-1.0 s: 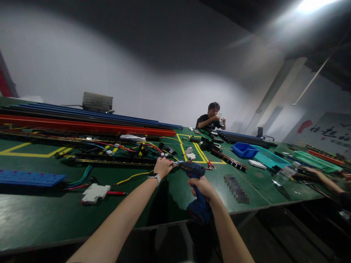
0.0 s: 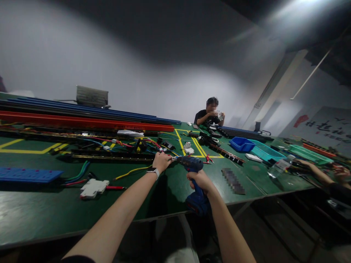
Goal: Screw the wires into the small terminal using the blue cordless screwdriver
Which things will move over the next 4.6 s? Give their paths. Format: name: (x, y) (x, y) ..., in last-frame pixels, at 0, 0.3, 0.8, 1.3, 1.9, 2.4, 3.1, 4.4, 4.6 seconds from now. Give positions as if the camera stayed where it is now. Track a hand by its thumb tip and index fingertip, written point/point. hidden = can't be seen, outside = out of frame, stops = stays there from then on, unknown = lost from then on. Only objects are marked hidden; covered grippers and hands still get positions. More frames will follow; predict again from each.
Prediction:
right hand: (188, 177)/(191, 176) (188, 176)/(191, 176) (188, 176)/(191, 176) (188, 176)/(191, 176) (188, 176)/(192, 176) (188, 176)/(191, 176) (188, 176)/(191, 176) (189, 176)/(191, 175) (197, 174)/(196, 174)

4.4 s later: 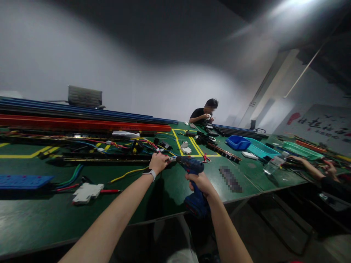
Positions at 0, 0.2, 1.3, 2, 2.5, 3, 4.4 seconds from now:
blue cordless screwdriver: (195, 181) (199, 182) (199, 163) stops
short red wire: hidden hidden hidden hidden (234, 164) (174, 156) (180, 158)
right hand: (187, 177)/(189, 175) (194, 174)/(194, 174) (209, 165)/(209, 162) unknown

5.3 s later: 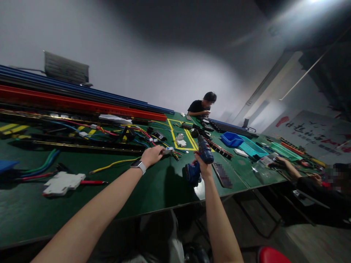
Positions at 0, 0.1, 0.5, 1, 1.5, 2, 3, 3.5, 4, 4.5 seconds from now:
blue cordless screwdriver: (201, 159) (201, 159) (196, 173) (195, 175) (195, 176) (196, 176) (196, 177) (199, 179) (201, 179) (202, 181)
right hand: (196, 155)/(196, 153) (196, 155)/(196, 154) (191, 165)/(191, 165) (188, 167)/(189, 167) (188, 170)/(189, 169) (187, 169)/(189, 169) (187, 170)/(190, 168) (188, 170)/(191, 169) (189, 170)/(192, 170) (190, 170)/(193, 171)

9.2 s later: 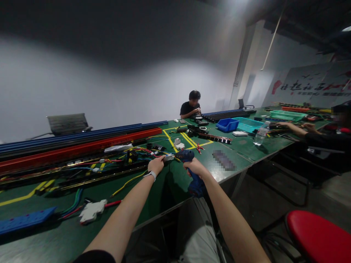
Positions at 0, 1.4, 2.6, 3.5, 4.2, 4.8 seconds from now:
blue cordless screwdriver: (191, 170) (191, 171) (192, 170) (205, 150) stops
right hand: (185, 167)/(186, 166) (185, 167)/(187, 166) (186, 166)/(188, 164) (206, 156)/(209, 149) (181, 154)/(180, 154) (179, 154)/(176, 153)

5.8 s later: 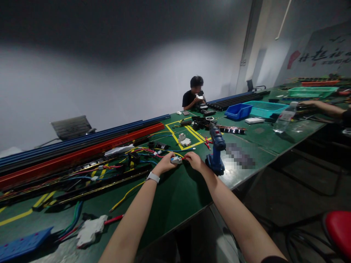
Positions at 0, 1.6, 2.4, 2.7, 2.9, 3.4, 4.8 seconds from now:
blue cordless screwdriver: (217, 150) (217, 150) (209, 171) (208, 172) (208, 172) (208, 173) (206, 173)
right hand: (187, 157)/(184, 157) (207, 148)/(212, 142) (195, 165)/(197, 166) (193, 169)/(194, 168) stops

